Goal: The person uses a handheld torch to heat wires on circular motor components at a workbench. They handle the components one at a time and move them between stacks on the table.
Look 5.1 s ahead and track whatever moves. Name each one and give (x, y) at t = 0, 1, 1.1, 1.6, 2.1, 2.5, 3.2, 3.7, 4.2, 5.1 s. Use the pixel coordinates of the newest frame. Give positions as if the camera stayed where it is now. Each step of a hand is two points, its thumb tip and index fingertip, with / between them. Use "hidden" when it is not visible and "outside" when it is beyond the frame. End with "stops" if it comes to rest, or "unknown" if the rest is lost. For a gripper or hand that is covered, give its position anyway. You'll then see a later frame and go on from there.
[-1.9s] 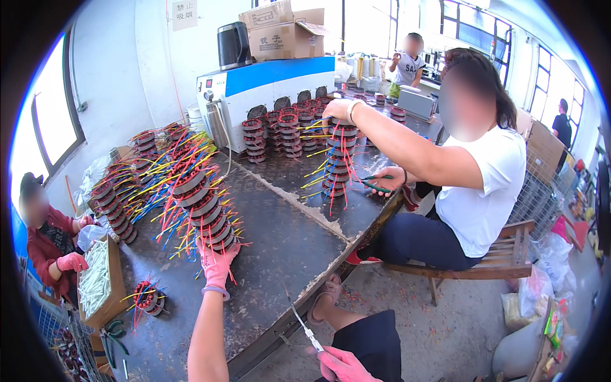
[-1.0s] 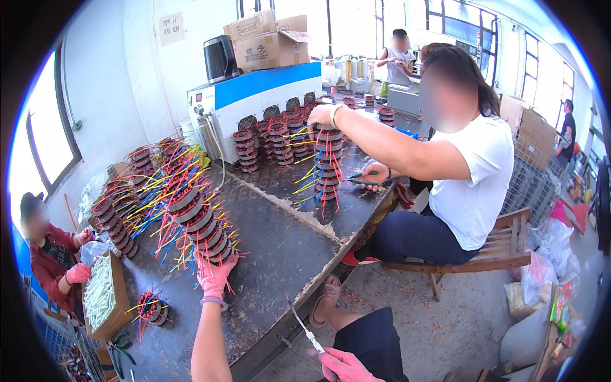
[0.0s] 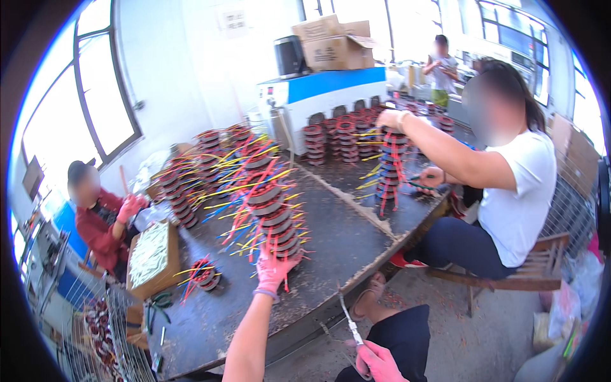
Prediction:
handheld gas torch with thin nozzle: (355, 331) (355, 331) (359, 329) (369, 325) (333, 341) (298, 363) (293, 362) (293, 366) (289, 375) (289, 374)
round motor stator with colored wires: hidden (261, 197) (261, 197) (260, 196) (203, 306) (224, 334) stops
left hand: (302, 256)/(277, 234) (255, 290)/(248, 267) (222, 269)/(221, 251) (274, 208)/(258, 173) (222, 329)/(206, 282) (239, 348)/(222, 318) (240, 351)/(223, 315) (247, 343)/(221, 312) (235, 350)/(216, 316) (235, 350)/(218, 315)
right hand: (361, 346)/(348, 349) (363, 347)/(361, 360) (364, 345)/(365, 361) (373, 339)/(369, 352) (340, 358)/(332, 358) (305, 375)/(299, 374) (301, 374)/(296, 376) (298, 377)/(295, 379) outside outside

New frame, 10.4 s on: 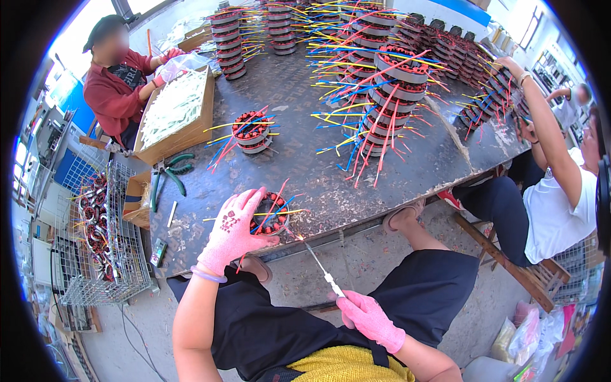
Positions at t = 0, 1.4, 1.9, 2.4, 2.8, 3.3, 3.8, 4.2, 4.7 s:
left hand: (273, 242)/(262, 189) (273, 242)/(265, 190) (271, 247)/(273, 197) stops

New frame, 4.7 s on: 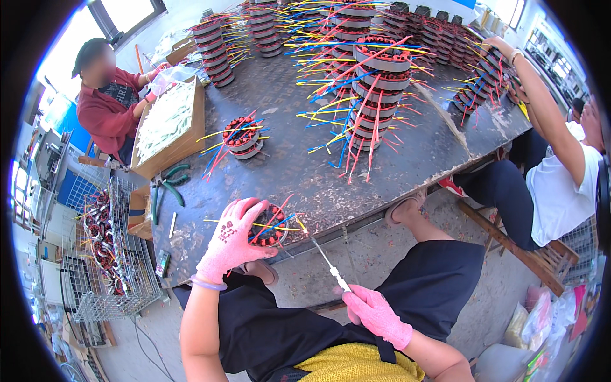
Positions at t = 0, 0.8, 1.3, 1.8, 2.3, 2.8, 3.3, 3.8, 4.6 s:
right hand: (346, 296)/(334, 292) (345, 294)/(333, 293) (345, 295)/(333, 293) (346, 294)/(334, 291) (343, 295)/(331, 291) (335, 293)/(325, 289) (334, 289)/(334, 301) (336, 290)/(333, 300) (346, 295)/(335, 291)

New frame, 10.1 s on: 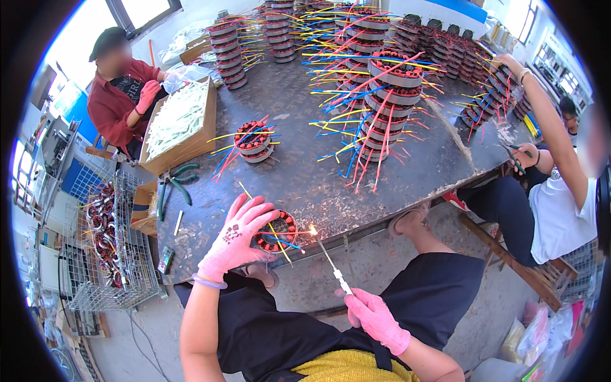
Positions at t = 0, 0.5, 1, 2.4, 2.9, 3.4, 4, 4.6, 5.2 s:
handheld gas torch with thin nozzle: (342, 280) (341, 280) (339, 280) hidden (339, 280) (339, 280) (374, 276) (404, 264) (405, 262)
round motor stator with colored wires: (276, 231) (275, 230) (275, 230) (272, 230) (274, 230) (273, 230) (264, 215) (251, 127) (247, 128)
left hand: (269, 260)/(278, 212) (269, 259)/(279, 211) (267, 257)/(279, 211) (267, 257)/(277, 211) (267, 257)/(278, 211) (267, 257)/(278, 211) (269, 242)/(261, 196) (265, 143)/(246, 119) (254, 146)/(239, 119)

